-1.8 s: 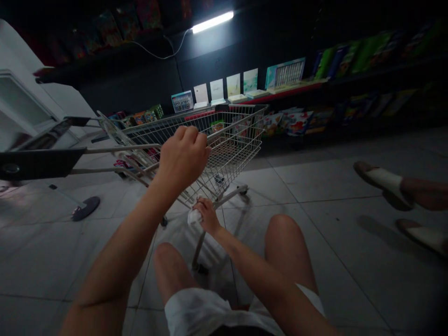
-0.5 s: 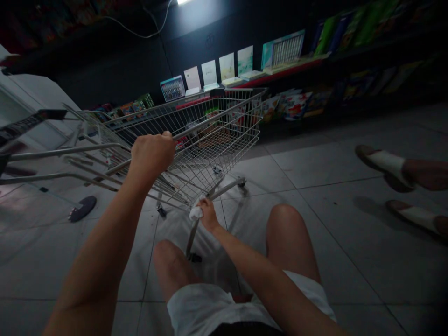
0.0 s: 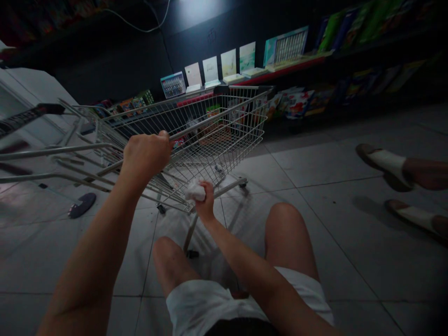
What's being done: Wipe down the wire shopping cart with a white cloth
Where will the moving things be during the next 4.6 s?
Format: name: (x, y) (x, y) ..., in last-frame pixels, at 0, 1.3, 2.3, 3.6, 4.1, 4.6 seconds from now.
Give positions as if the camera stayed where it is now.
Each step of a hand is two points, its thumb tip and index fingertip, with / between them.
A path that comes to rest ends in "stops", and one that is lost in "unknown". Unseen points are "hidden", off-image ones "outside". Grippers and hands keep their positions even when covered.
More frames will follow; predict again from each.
wire shopping cart: (186, 149) (174, 154) stops
white cloth: (196, 191) (158, 160) (194, 179) (232, 197) (213, 165) (199, 172)
left hand: (171, 145)/(161, 143) (164, 147)/(151, 156) (182, 140)/(174, 141) (183, 146)/(173, 150) (183, 146)/(173, 148) (181, 148)/(170, 151)
right hand: (192, 190)/(193, 184) (154, 170)/(148, 161) (194, 177)/(191, 173) (226, 195)/(227, 193) (212, 174)/(214, 168) (200, 174)/(198, 169)

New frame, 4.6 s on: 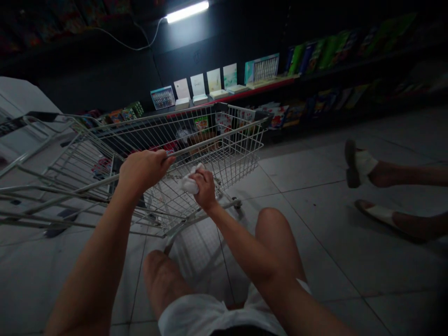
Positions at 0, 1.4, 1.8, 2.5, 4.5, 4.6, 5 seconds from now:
wire shopping cart: (165, 166) (156, 170) (156, 173) (151, 173) (143, 169) (142, 169) (140, 175)
white cloth: (190, 183) (178, 170) (208, 152) (235, 148) (235, 179) (233, 180) (228, 193)
left hand: (173, 161)/(162, 164) (168, 153)/(162, 163) (185, 156)/(175, 161) (161, 166)/(147, 173) (203, 153)/(193, 157) (203, 153)/(193, 157) (201, 158)/(191, 161)
right hand: (192, 185)/(190, 180) (184, 170)/(172, 156) (216, 152)/(210, 139) (242, 148)/(238, 135) (236, 182)/(237, 173) (231, 183)/(234, 173) (232, 194)/(229, 188)

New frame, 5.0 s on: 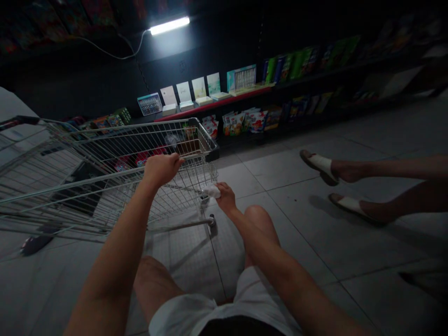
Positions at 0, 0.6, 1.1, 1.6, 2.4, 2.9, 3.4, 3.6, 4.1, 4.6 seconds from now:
wire shopping cart: (125, 179) (120, 183) (122, 177) (126, 177) (118, 190) (121, 191) (126, 178) (134, 174) (134, 169) (134, 168)
white cloth: (213, 192) (213, 196) (220, 182) (226, 171) (205, 154) (205, 158) (194, 197) (193, 205) (180, 206) (184, 190)
left hand: (183, 161)/(175, 164) (175, 169)/(166, 173) (187, 154)/(182, 157) (204, 153)/(197, 161) (201, 197)/(190, 208) (187, 214)/(177, 225) (177, 205)/(171, 210) (173, 196)/(167, 205) (159, 197)/(154, 206) (165, 191)/(157, 196)
right hand: (217, 193)/(214, 188) (212, 193)/(208, 186) (216, 181)/(215, 175) (226, 173)/(223, 165) (205, 155)/(199, 155) (206, 160)/(199, 158) (194, 196)/(191, 187) (191, 203)/(187, 195) (180, 203)/(176, 203) (183, 190)/(181, 189)

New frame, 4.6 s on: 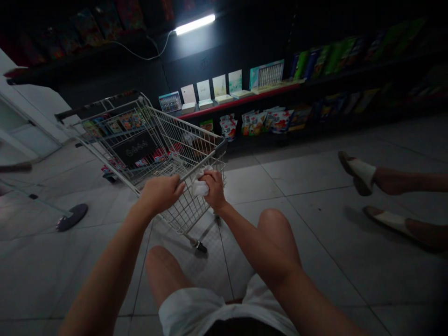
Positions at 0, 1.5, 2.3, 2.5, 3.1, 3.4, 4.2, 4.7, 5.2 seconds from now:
white cloth: (201, 186) (213, 193) (222, 167) (214, 181) (226, 175) (202, 202) (222, 189) (206, 216) (219, 200)
left hand: (185, 184)/(176, 189) (189, 178)/(186, 181) (190, 175)/(186, 178) (191, 176)/(187, 178) (186, 180)/(183, 182) stops
right hand: (200, 185)/(198, 184) (210, 190)/(207, 190) (217, 171)/(223, 161) (212, 183)/(216, 173) (225, 176)/(225, 169) (201, 206)/(200, 197) (219, 189)/(221, 184) (209, 224)/(199, 219) (216, 200)/(219, 195)

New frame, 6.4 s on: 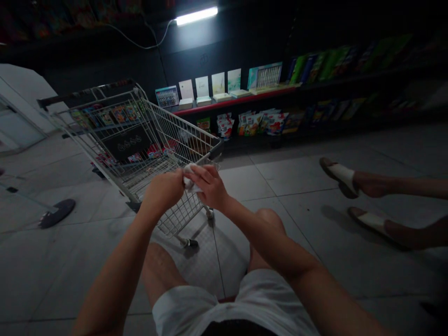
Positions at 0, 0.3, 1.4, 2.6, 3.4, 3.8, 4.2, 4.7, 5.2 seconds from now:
wire shopping cart: (150, 157) (145, 158) (137, 167) (144, 164) (139, 164) (142, 163) stops
white cloth: (189, 176) (217, 150) (212, 200) (206, 212) (200, 203) (205, 203) (207, 214) (203, 184) (185, 173)
left hand: (182, 178)/(180, 180) (177, 186)/(172, 187) (201, 185)/(188, 189) (191, 185)/(179, 196) (191, 183)/(181, 193) (191, 183)/(180, 194) (192, 183)/(180, 194) (190, 183)/(181, 192) (191, 191)/(176, 196)
right hand: (199, 184)/(187, 173) (223, 152)/(215, 144) (209, 207)/(205, 197) (211, 217)/(205, 209) (204, 204)/(200, 195) (204, 209)/(203, 201) (207, 217)/(204, 213) (204, 190)/(202, 181) (187, 169)/(184, 174)

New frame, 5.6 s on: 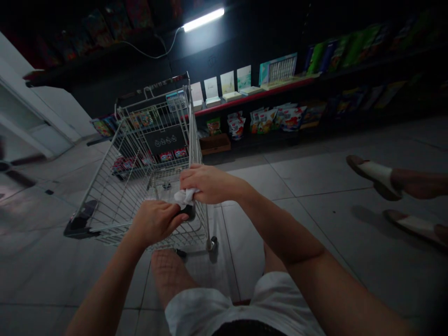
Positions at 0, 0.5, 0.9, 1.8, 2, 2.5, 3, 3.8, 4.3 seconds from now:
wire shopping cart: (153, 173) (161, 170) (178, 165) (213, 153) (216, 151) (218, 150) stops
white cloth: (185, 197) (175, 215) (188, 182) (194, 208) (203, 226) (202, 225) (203, 204) (207, 202) (211, 195)
left hand: (186, 216)/(173, 221) (174, 233)/(162, 233) (167, 215)/(156, 222) (184, 189)/(177, 199) (179, 189)/(171, 198) (175, 190)/(167, 199) (173, 188)/(166, 198) (194, 167)/(187, 176) (192, 167)/(186, 175)
right hand: (189, 191)/(191, 198) (184, 210)/(182, 210) (194, 185)/(185, 179) (197, 212)/(190, 204) (210, 228)/(198, 222) (207, 223)/(198, 222) (204, 207)/(195, 200) (213, 203)/(203, 198) (214, 198)/(207, 191)

